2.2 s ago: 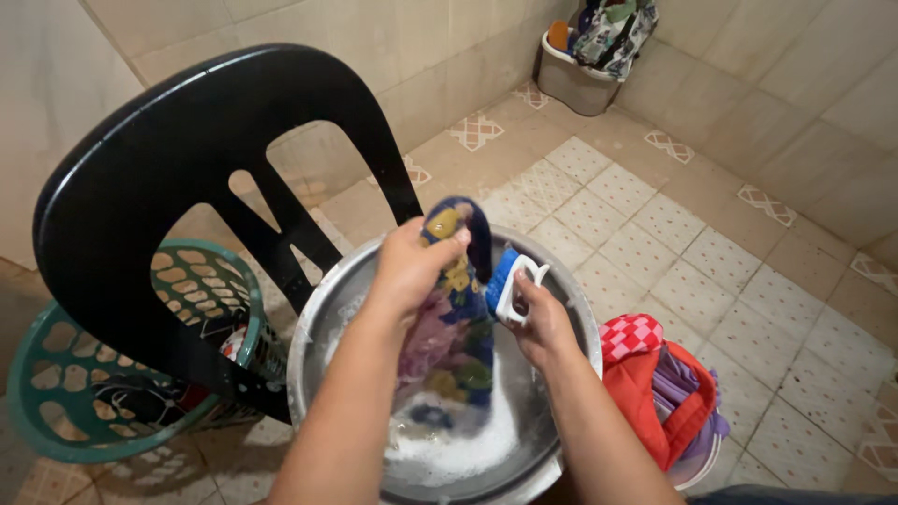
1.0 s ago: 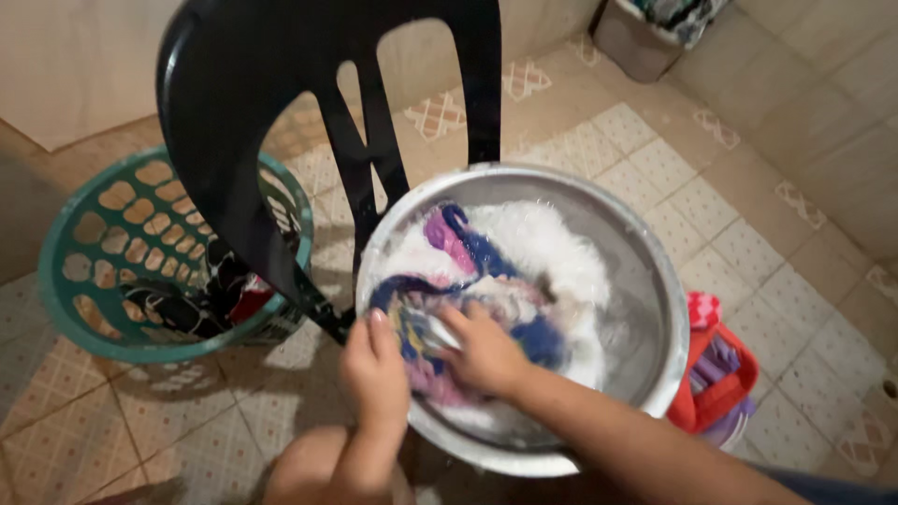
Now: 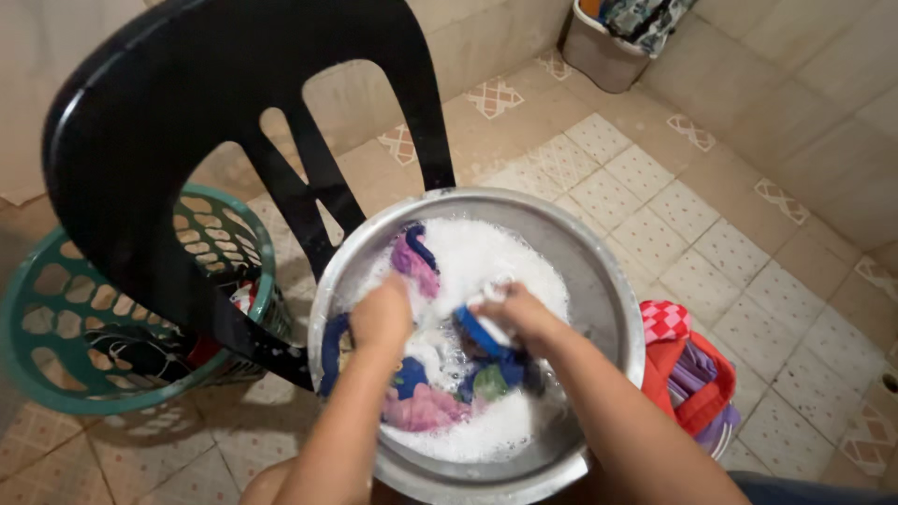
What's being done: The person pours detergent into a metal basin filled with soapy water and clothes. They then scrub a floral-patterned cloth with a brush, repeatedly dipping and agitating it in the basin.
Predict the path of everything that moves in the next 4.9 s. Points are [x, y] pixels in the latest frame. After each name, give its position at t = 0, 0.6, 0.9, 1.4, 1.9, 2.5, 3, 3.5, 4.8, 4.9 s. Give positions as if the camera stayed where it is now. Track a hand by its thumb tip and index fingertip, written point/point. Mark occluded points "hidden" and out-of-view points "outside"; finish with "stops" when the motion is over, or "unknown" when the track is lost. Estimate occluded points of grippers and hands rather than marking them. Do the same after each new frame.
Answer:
blue and pink floral cloth: [428, 379] [450, 349] [435, 343] [416, 344] [413, 368] [407, 377] [390, 357] [404, 365] [414, 363] [428, 360]
white scrub brush with blue bristles: [485, 324] [513, 293] [505, 292] [462, 315] [427, 325] [421, 322] [391, 331] [450, 321] [435, 342] [473, 305]
left hand: [392, 286]/[392, 291] [409, 307]/[404, 307] [361, 311]/[357, 326] [352, 337]/[353, 350] [358, 338]/[361, 348] [339, 338]/[348, 346] [325, 335]/[337, 343] [309, 339]/[322, 347] [341, 345]/[340, 343] [331, 349]/[333, 346]
right hand: [473, 308]/[498, 290] [497, 309]/[534, 267] [494, 316]/[520, 267] [460, 338]/[451, 298] [417, 347]/[429, 307] [401, 340]/[416, 310] [388, 356]/[389, 317] [465, 334]/[444, 305] [437, 366]/[424, 321] [485, 322]/[469, 288]

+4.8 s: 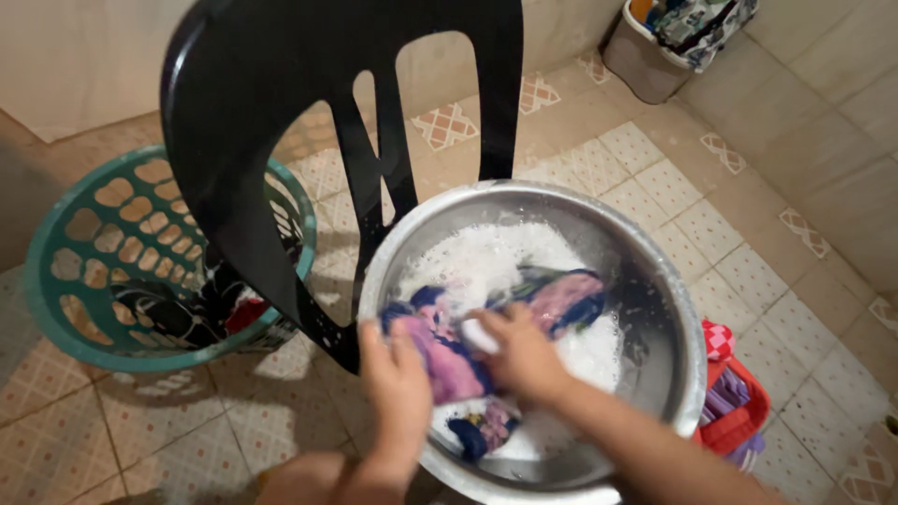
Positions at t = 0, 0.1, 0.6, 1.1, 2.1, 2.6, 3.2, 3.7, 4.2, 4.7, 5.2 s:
blue and pink floral cloth: [452, 353] [467, 352] [462, 367] [493, 357] [489, 348] [475, 365] [473, 366] [497, 376] [506, 362] [484, 340] [465, 344]
white scrub brush with blue bristles: [478, 335] [518, 303] [502, 314] [566, 271] [562, 272] [472, 301] [559, 297] [551, 308] [609, 281] [594, 276] [501, 284]
left hand: [393, 327]/[388, 323] [382, 329]/[381, 326] [398, 326]/[391, 329] [466, 367]/[447, 333] [443, 325]/[432, 321] [432, 325]/[422, 325] [379, 336]/[347, 308] [485, 388]/[454, 310] [516, 358]/[497, 348] [439, 319]/[435, 321] [418, 327]/[405, 304]
right hand: [478, 360]/[470, 312] [529, 322]/[516, 285] [506, 332]/[495, 293] [555, 277]/[584, 239] [551, 292]/[581, 241] [462, 323]/[473, 286] [554, 319]/[563, 281] [556, 332]/[558, 295] [618, 291]/[623, 282] [579, 280]/[631, 244] [492, 311]/[484, 267]

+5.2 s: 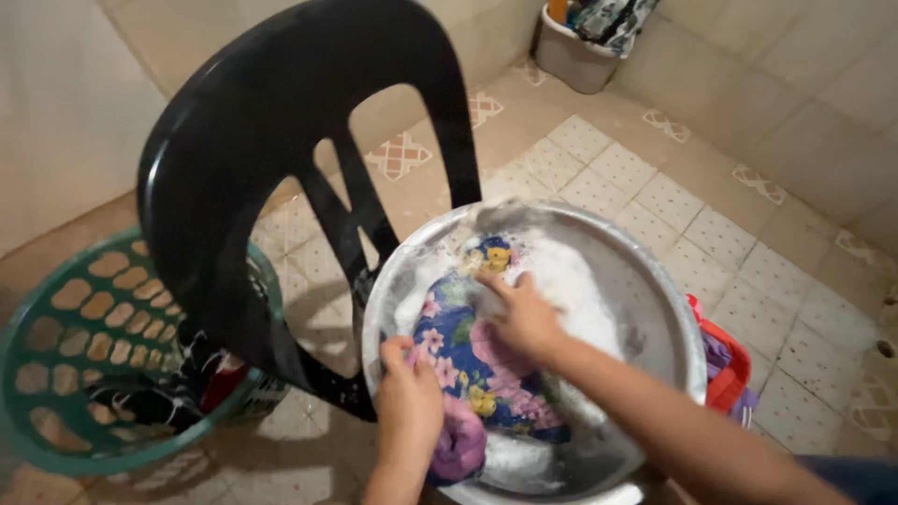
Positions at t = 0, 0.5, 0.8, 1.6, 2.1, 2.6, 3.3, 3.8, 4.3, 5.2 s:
blue and pink floral cloth: [470, 362] [456, 395] [448, 400] [464, 397] [457, 327] [441, 363] [435, 360] [441, 368] [455, 377] [468, 351]
white scrub brush with blue bristles: [491, 297] [449, 340] [438, 351] [545, 279] [538, 271] [469, 323] [445, 321] [483, 338] [536, 280] [536, 270]
left hand: [421, 359]/[404, 340] [407, 354]/[392, 344] [407, 360]/[393, 348] [429, 312]/[428, 311] [464, 299]/[441, 304] [441, 391]/[420, 390] [430, 381]/[412, 379] [426, 387]/[406, 383] [406, 351]/[378, 348] [467, 308]/[425, 296]
right hand: [489, 325]/[471, 285] [450, 364]/[438, 328] [442, 374]/[427, 334] [531, 289]/[556, 242] [524, 292]/[550, 242] [482, 347]/[467, 294] [450, 357]/[446, 307] [463, 347]/[457, 304] [532, 291]/[548, 256] [524, 279]/[546, 248]

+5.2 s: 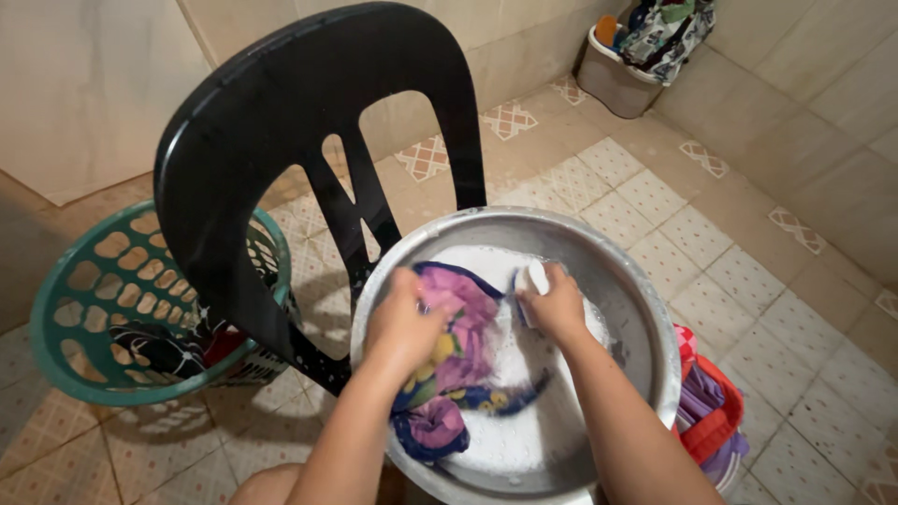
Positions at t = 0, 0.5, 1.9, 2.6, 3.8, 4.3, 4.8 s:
blue and pink floral cloth: [452, 351] [413, 394] [431, 367] [449, 358] [405, 361] [404, 365] [423, 350]
white scrub brush with blue bristles: [532, 285] [429, 348] [501, 305] [553, 305] [463, 328] [458, 324] [524, 297]
left hand: [451, 307]/[415, 291] [374, 400]/[356, 398] [369, 356]/[354, 334] [511, 263]/[486, 268] [369, 377]/[371, 400] [356, 373]/[364, 387] [394, 327]/[392, 327]
right hand: [519, 291]/[545, 265] [429, 369]/[428, 320] [494, 309]/[513, 273] [558, 290]/[552, 290] [456, 352]/[458, 314] [449, 340]/[459, 304] [523, 298]/[547, 275]

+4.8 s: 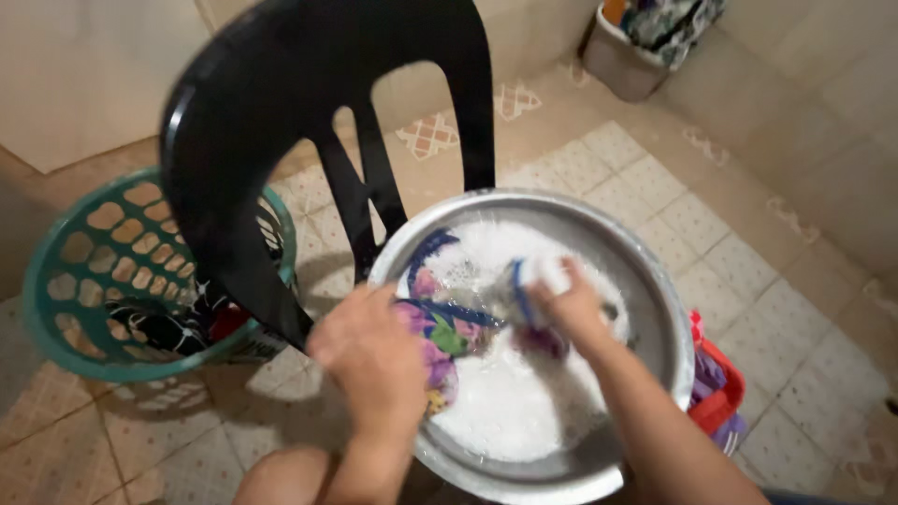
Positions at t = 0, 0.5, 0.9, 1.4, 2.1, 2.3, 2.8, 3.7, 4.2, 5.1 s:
blue and pink floral cloth: [438, 337] [402, 344] [507, 293] [435, 351] [407, 336] [417, 347] [409, 343] [463, 365] [474, 296] [437, 345]
white scrub brush with blue bristles: [536, 283] [596, 268] [625, 258] [439, 295] [445, 309] [384, 305] [421, 306] [557, 270] [554, 262] [470, 304]
left hand: [408, 313]/[406, 312] [514, 329]/[488, 317] [559, 203]/[550, 226] [386, 345]/[377, 356] [351, 336]/[365, 350] [348, 336]/[360, 345] [356, 330]/[364, 348] [475, 292]/[453, 279] [464, 268]/[436, 248] [399, 347]/[392, 345]
right hand: [535, 284]/[560, 261] [600, 256]/[606, 249] [633, 250]/[641, 242] [432, 314]/[465, 260] [433, 328]/[434, 283] [400, 338]/[394, 296] [416, 325]/[408, 289] [558, 261]/[552, 262] [551, 250]/[569, 244] [463, 327]/[468, 289]

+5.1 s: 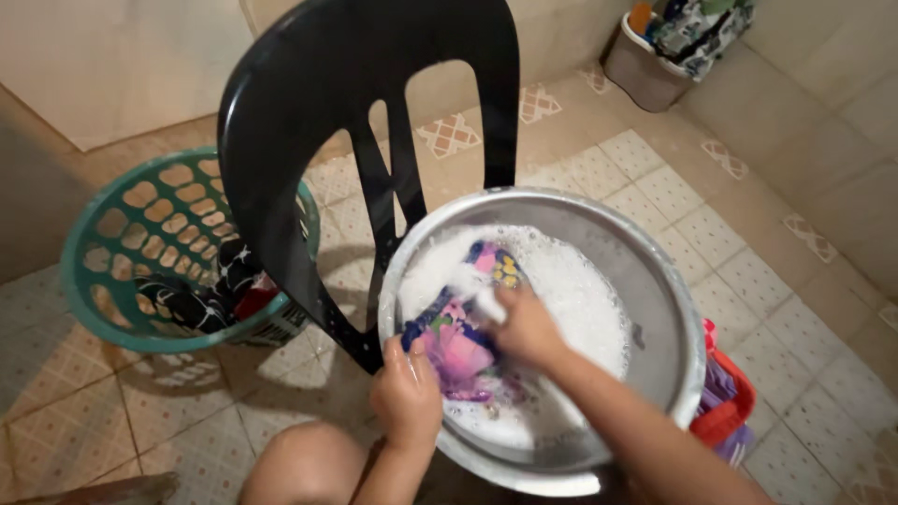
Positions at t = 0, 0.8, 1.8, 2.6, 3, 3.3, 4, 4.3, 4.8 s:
blue and pink floral cloth: [456, 344] [467, 353] [478, 369] [466, 378] [486, 366] [507, 326] [534, 293] [525, 296] [471, 294]
white scrub brush with blue bristles: [488, 306] [508, 287] [534, 289] [485, 316] [582, 326] [582, 341] [621, 332] [580, 348] [532, 318]
left hand: [419, 344]/[412, 341] [426, 350]/[407, 350] [466, 377]/[447, 393] [450, 380]/[438, 396] [478, 437]/[453, 358] [490, 378]/[461, 330] [536, 222]/[544, 229] [498, 296]/[479, 252] [430, 294]/[426, 271]
right hand: [481, 328]/[487, 291] [504, 305]/[510, 271] [528, 296]/[552, 266] [485, 342]/[488, 304] [575, 328]/[600, 302] [575, 345]/[602, 323] [626, 332]/[641, 321] [593, 340]/[576, 332] [551, 312]/[535, 301]

